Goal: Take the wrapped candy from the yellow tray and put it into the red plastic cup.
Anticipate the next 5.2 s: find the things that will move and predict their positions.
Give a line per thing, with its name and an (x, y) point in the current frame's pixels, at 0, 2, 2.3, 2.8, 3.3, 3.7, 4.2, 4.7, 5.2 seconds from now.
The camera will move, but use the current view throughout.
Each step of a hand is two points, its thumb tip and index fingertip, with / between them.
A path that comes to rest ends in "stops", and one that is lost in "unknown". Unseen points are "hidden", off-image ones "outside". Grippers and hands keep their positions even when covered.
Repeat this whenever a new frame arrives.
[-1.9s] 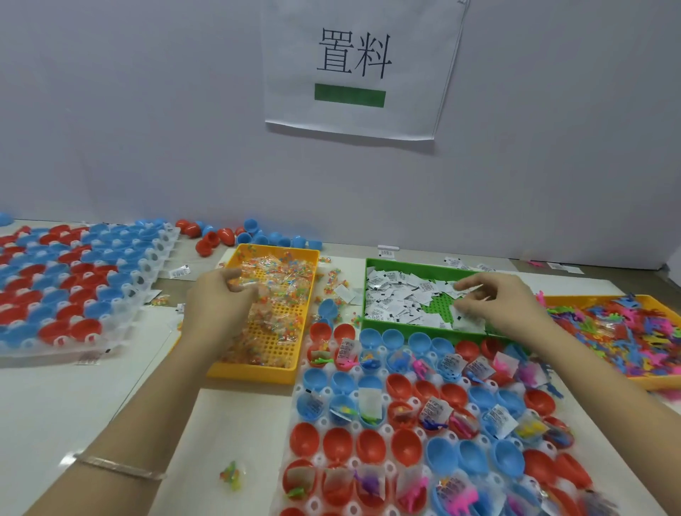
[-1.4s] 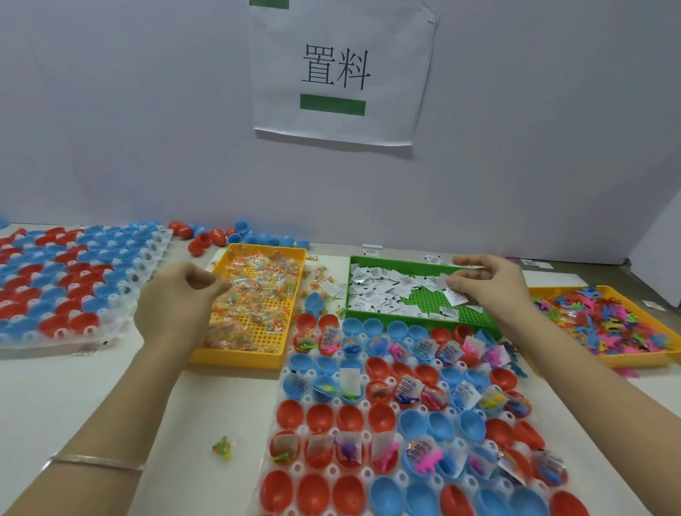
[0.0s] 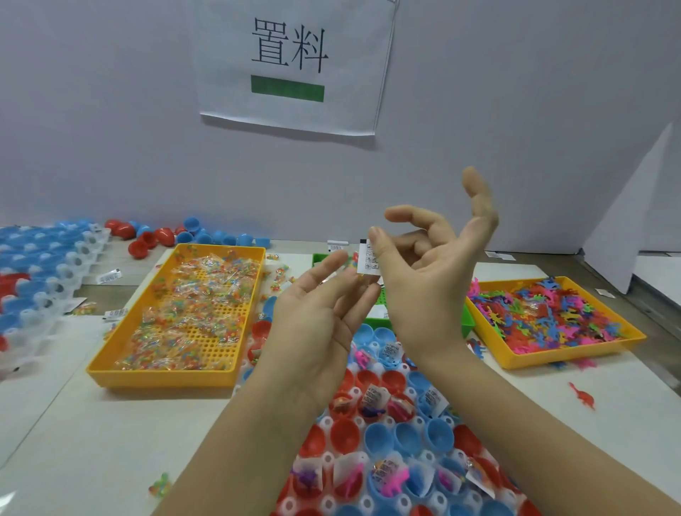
white printed paper slip: (368, 259) hidden (379, 280) (398, 297) (396, 292) (379, 318) (404, 484) outside outside
small red plastic toy: hidden hidden (499, 264) (407, 308) (400, 296) (385, 326) (412, 499) outside outside
right hand: (377, 230)/(457, 172) (520, 312)/(520, 313) (508, 267)/(498, 262) (412, 294)/(402, 265) (398, 282)/(406, 246) (385, 317)/(379, 296) (418, 483)/(415, 471) outside outside

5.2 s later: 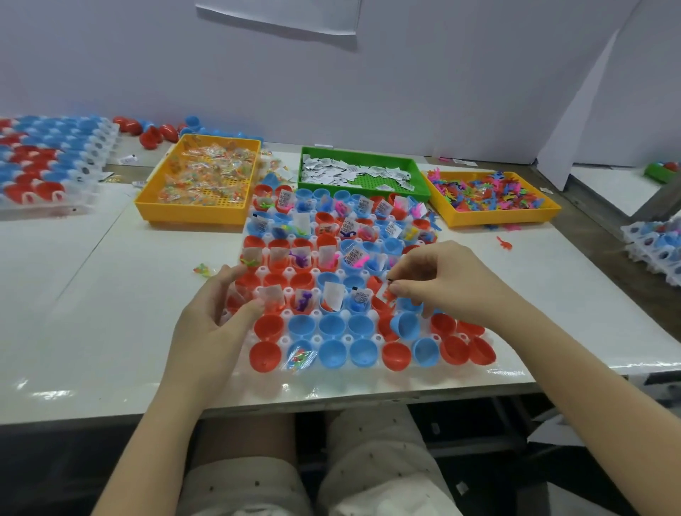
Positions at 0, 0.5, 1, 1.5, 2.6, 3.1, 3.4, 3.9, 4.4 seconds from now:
blue plastic cup: (405, 326) (405, 326) (405, 326) (418, 320) (405, 281) hidden hidden hidden hidden
clear-wrapped candy: hidden hidden hidden hidden hidden (210, 152) (204, 152) (263, 127) (286, 137)
white printed paper slip: hidden hidden hidden hidden hidden hidden hidden (360, 178) (363, 148)
left hand: (263, 293)/(252, 263) (259, 296)/(252, 267) (242, 287)/(243, 263) (223, 268)/(225, 249) (214, 187)/(225, 183) (215, 146)/(205, 141) (198, 153)/(197, 138) (262, 118)/(259, 119) (286, 139)/(285, 123)
right hand: (389, 284)/(388, 282) (376, 296)/(372, 292) (397, 266)/(393, 261) (403, 316)/(395, 314) (427, 187)/(415, 161) (379, 156)/(373, 147) (359, 191)/(363, 182) (359, 175)/(363, 176) (365, 146)/(363, 140)

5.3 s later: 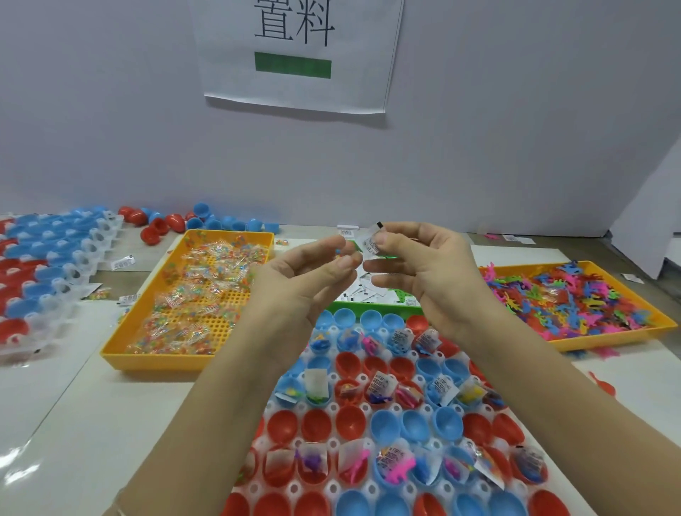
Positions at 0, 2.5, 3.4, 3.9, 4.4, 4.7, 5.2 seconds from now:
clear-wrapped candy: (347, 250) (413, 291) hidden hidden hidden hidden hidden
white printed paper slip: (371, 239) (407, 286) (412, 323) (365, 406) outside outside hidden
small pink plastic toy: hidden hidden (411, 314) (370, 412) outside outside outside
left hand: (351, 264)/(350, 241) (424, 318)/(403, 274) (422, 317)/(424, 280) unknown
right hand: (374, 238)/(375, 231) (541, 305)/(536, 303) (430, 316)/(431, 303) (397, 420)/(391, 402) outside/(378, 483) outside outside

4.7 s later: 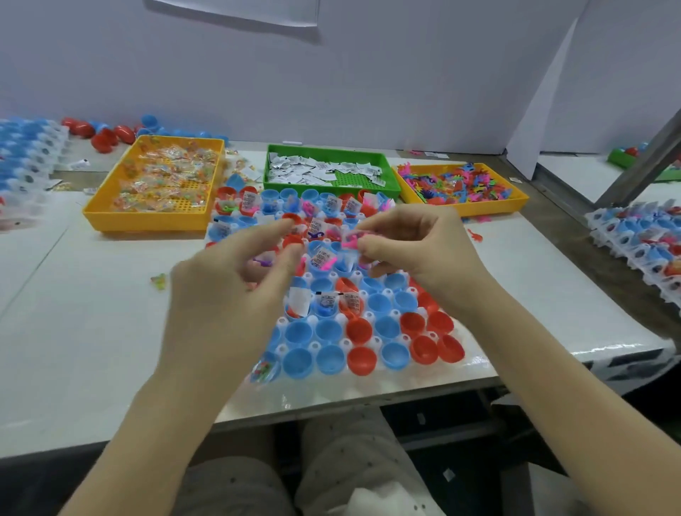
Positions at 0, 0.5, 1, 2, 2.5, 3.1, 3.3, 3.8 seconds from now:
small pink plastic toy: (351, 240) (374, 301) (375, 306) hidden hidden hidden hidden hidden
white printed paper slip: hidden hidden hidden hidden hidden hidden (314, 155) (314, 133)
left hand: (304, 243)/(298, 209) (150, 335)/(154, 308) (97, 302)/(122, 283) (149, 157)/(145, 161) (151, 169)/(150, 160) (155, 200)/(148, 191) (150, 212)/(151, 201) (154, 162)/(143, 135)
right hand: (356, 243)/(354, 234) (372, 304)/(368, 302) (373, 306)/(370, 306) (342, 188)/(333, 185) (307, 150)/(305, 152) (311, 174)/(311, 172) (311, 156)/(313, 157) (310, 136)/(308, 130)

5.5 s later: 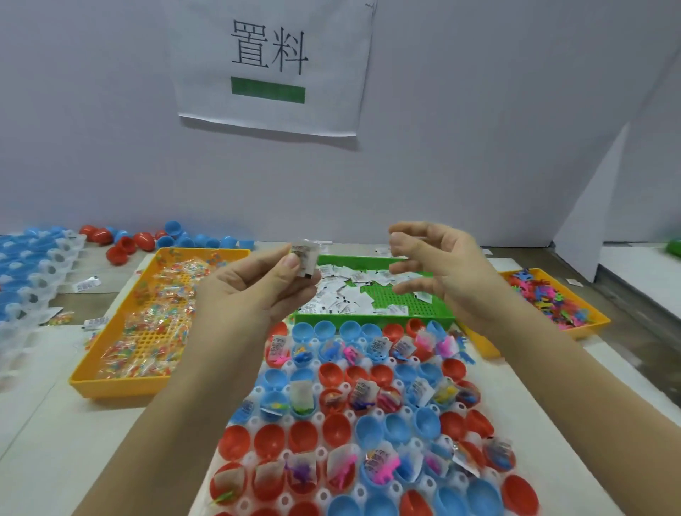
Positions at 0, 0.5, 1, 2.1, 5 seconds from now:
white printed paper slip: hidden hidden (334, 285) (351, 320) outside
small orange-red plastic toy: hidden hidden hidden (355, 314) outside
right hand: (386, 239)/(386, 233) (488, 325)/(480, 312) (489, 304)/(499, 306) (359, 308)/(356, 264) outside

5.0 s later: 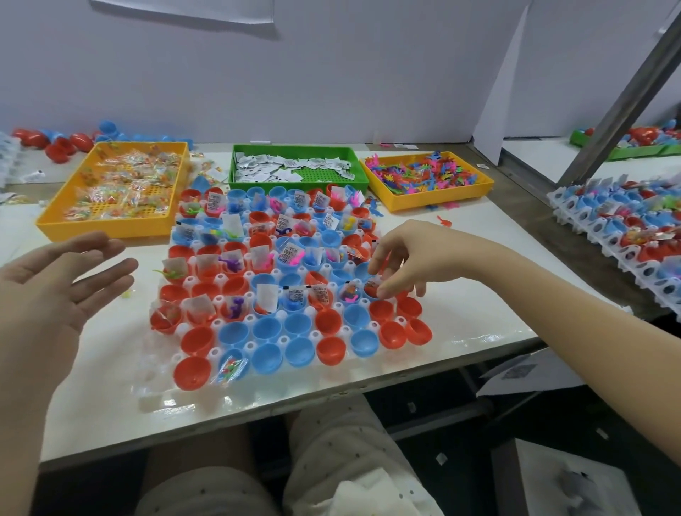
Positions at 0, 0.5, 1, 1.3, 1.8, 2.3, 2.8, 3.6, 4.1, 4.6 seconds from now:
clear-wrapped candy: hidden hidden hidden (123, 161) (178, 132) (189, 135) (218, 127) (227, 117) hidden hidden
white printed paper slip: hidden hidden hidden hidden hidden (279, 161) (226, 120) (230, 115) (238, 132) (245, 147)
right hand: (373, 291)/(370, 275) (355, 220)/(347, 210) (309, 160)/(302, 157) (292, 157)/(286, 153) (278, 189)/(279, 178) (278, 164)/(278, 160) (231, 134)/(231, 120) (222, 124)/(230, 126) (391, 152)/(389, 150) (410, 160)/(408, 168)

